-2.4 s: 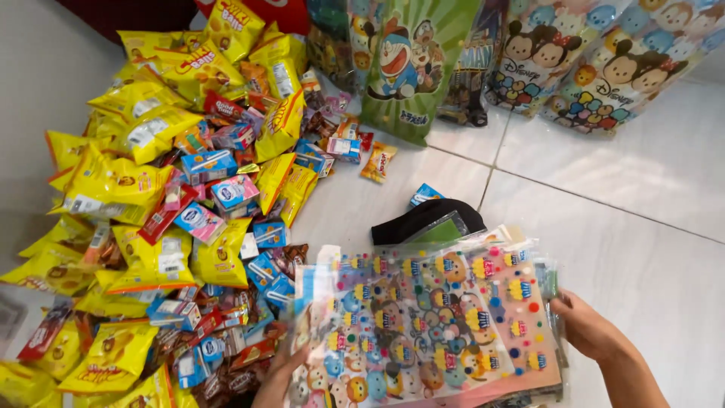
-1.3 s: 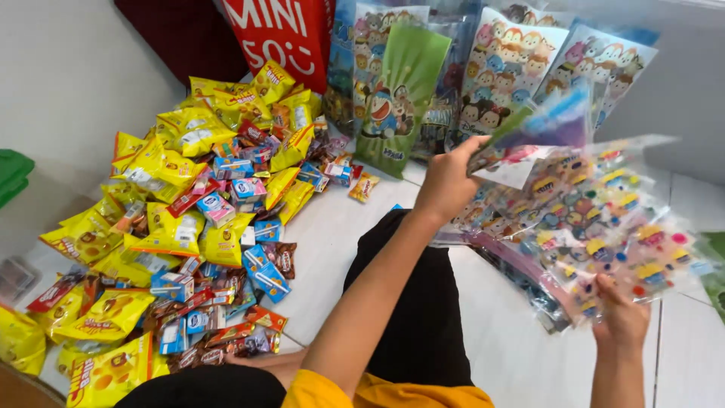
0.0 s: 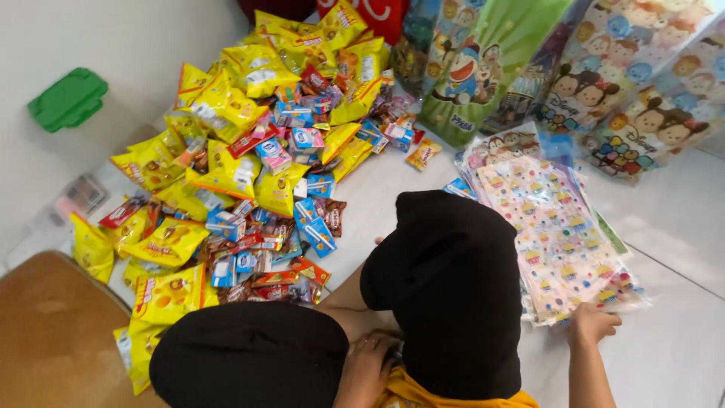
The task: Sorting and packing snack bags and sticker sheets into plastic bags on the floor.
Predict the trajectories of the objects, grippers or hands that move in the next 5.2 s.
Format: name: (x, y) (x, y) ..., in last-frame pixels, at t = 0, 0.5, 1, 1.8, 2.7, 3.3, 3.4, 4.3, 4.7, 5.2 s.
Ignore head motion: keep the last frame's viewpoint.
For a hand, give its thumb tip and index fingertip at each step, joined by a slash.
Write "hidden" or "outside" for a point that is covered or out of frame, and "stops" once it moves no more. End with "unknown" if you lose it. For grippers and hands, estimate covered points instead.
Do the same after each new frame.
stack of printed plastic gift bags: (542, 227) (510, 180) stops
clear cupcake-print plastic bag: (561, 252) (600, 267) (430, 65) (343, 162) (242, 190) (238, 186) (239, 187) (248, 189) (256, 199) (250, 198)
right hand: (596, 309)/(609, 317) (633, 264)/(634, 276) (457, 64)/(451, 64) (373, 52)/(347, 85) (298, 222)/(296, 221) (303, 212)/(306, 207) (303, 212)/(309, 206) (284, 226)/(290, 227) (315, 211)/(303, 206) (311, 253)/(338, 214)

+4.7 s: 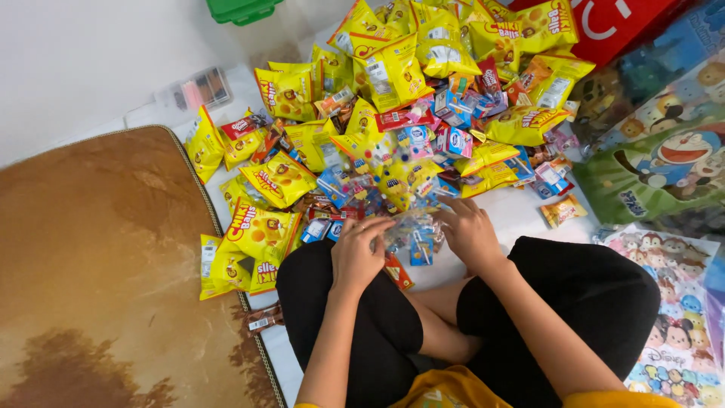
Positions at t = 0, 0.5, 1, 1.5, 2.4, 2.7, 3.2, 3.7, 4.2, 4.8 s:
small blue milk carton: (420, 246) (421, 238) (480, 219) (404, 207) (388, 231) (394, 229) (395, 231) (395, 229) (393, 232) (395, 236)
brown chocolate snack packet: (441, 227) (441, 227) (441, 227) (441, 227) (441, 227) (446, 221) (475, 211) (414, 181) (403, 216) (400, 217)
left hand: (379, 239)/(395, 226) (368, 238)/(387, 214) (371, 239)/(385, 210) (377, 233)/(392, 203) (371, 233)/(384, 192) (372, 234)/(384, 195) (372, 234)/(384, 195) (374, 232)/(383, 193) stops
right hand: (444, 229)/(436, 219) (402, 255)/(444, 228) (479, 229)/(472, 220) (402, 222)/(399, 190) (447, 173)/(437, 167) (439, 230)/(458, 209) (480, 212)/(490, 195) (416, 200)/(436, 181) (422, 221)/(419, 218) (422, 194)/(414, 197)

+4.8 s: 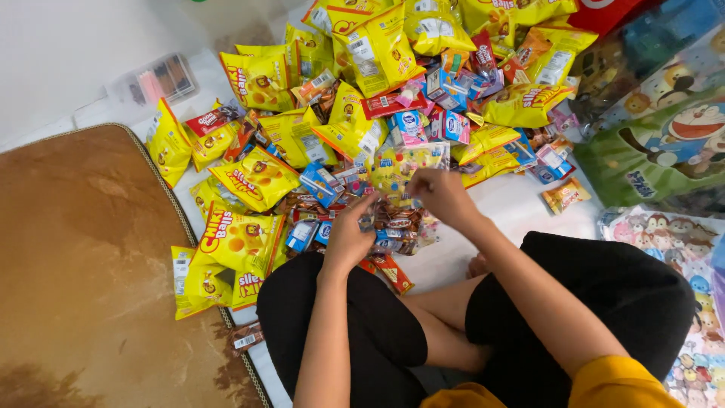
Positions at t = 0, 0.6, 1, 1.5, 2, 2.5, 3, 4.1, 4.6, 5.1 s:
long orange wafer packet: hidden hidden (480, 112) (460, 158) (398, 218) (401, 233) (401, 229) (402, 235) (401, 237) (399, 242)
red Good Time cookie packet: (391, 104) (391, 104) (391, 104) (391, 104) (391, 104) (391, 104) (392, 100) (386, 194) (393, 217) (392, 225)
left hand: (371, 234)/(380, 190) (374, 232)/(384, 186) (371, 228)/(383, 182) (371, 238)/(385, 195) (373, 245)/(387, 198) (376, 239)/(388, 194) (374, 231)/(389, 187) (374, 234)/(385, 208) (380, 235)/(383, 197) (378, 241)/(385, 198)
right hand: (417, 191)/(409, 194) (466, 109)/(489, 108) (472, 114)/(486, 115) (451, 192)/(452, 177) (423, 206)/(416, 207) (421, 214)/(415, 207) (408, 145)/(393, 125) (405, 204)/(411, 194) (411, 213)/(404, 212) (408, 233)/(400, 215)

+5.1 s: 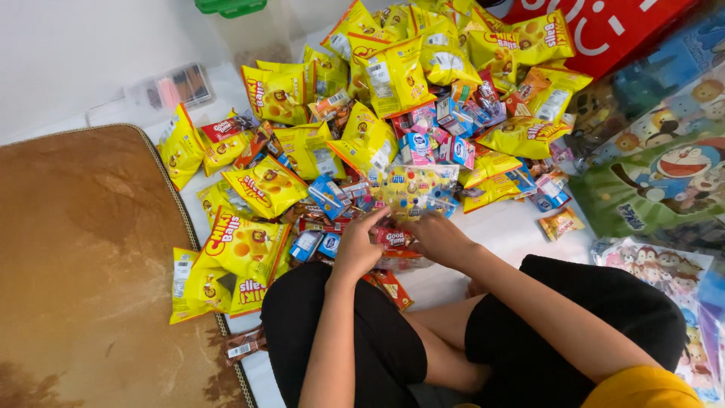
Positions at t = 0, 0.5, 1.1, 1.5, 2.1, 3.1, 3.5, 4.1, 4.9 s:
long orange wafer packet: (401, 255) (403, 251) (406, 246) (412, 244) (411, 246) (406, 249) (405, 250) (411, 245) (399, 252)
small pink candy packet: hidden (425, 116) (425, 116) (425, 116) (425, 116) (425, 116) (425, 116) (425, 116) (426, 146)
left hand: (381, 253)/(389, 212) (378, 253)/(389, 213) (381, 253)/(395, 210) (383, 247)/(396, 206) (380, 244)/(398, 204) (384, 246)/(404, 207) (385, 245)/(405, 207) (382, 242)/(398, 207) (381, 240)/(394, 204)
right hand: (409, 248)/(402, 230) (413, 266)/(415, 257) (422, 231)/(410, 234) (439, 226)/(426, 233) (449, 242)/(434, 239) (441, 251)/(417, 254) (440, 251)/(419, 254) (433, 154)/(424, 134) (435, 149)/(436, 140)

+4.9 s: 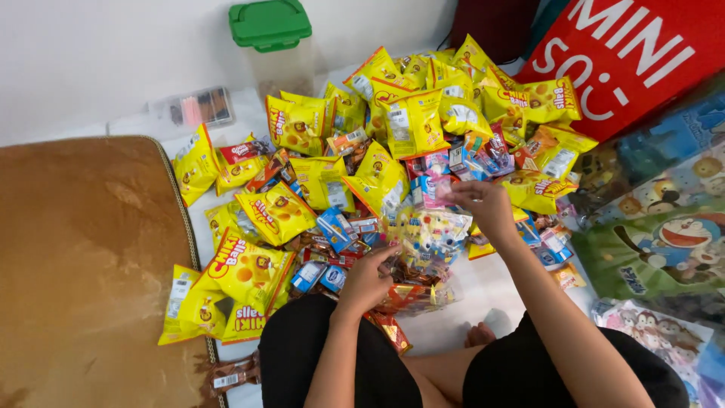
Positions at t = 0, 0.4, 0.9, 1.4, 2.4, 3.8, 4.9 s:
long orange wafer packet: (406, 297) (403, 298) (404, 297) (406, 293) (406, 289) (423, 298) (403, 302)
small pink candy packet: (439, 193) (417, 274) hidden hidden hidden hidden hidden
left hand: (388, 282)/(404, 247) (383, 289)/(396, 254) (379, 280)/(391, 249) (352, 205)/(348, 188) (342, 165)/(341, 161) (410, 269)/(417, 268) (238, 258)/(206, 294)
right hand: (448, 197)/(450, 188) (422, 275)/(422, 270) (430, 274)/(422, 259) (446, 283)/(431, 260) (443, 276)/(429, 256) (450, 289)/(435, 263) (441, 290)/(425, 261)

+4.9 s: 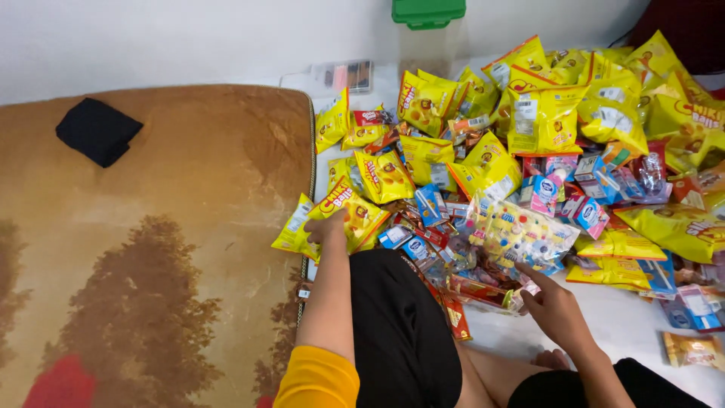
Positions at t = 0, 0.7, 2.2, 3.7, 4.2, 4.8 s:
clear cupcake-print plastic bag: (504, 249) (509, 254) (525, 258) (532, 246) (536, 235) (551, 239)
yellow Chiki Balls snack bag: (347, 212) (348, 192) (515, 278) (536, 236) (534, 235) (550, 247)
left hand: (345, 208)/(314, 228) (359, 201)/(329, 200) (510, 289)/(475, 276) (482, 204)/(468, 209) (488, 180)/(472, 188) (497, 146)/(483, 160)
right hand: (525, 294)/(516, 261) (524, 294)/(517, 263) (529, 299)/(528, 268) (637, 240)/(608, 194) (659, 214)/(629, 171) (724, 200)/(686, 146)

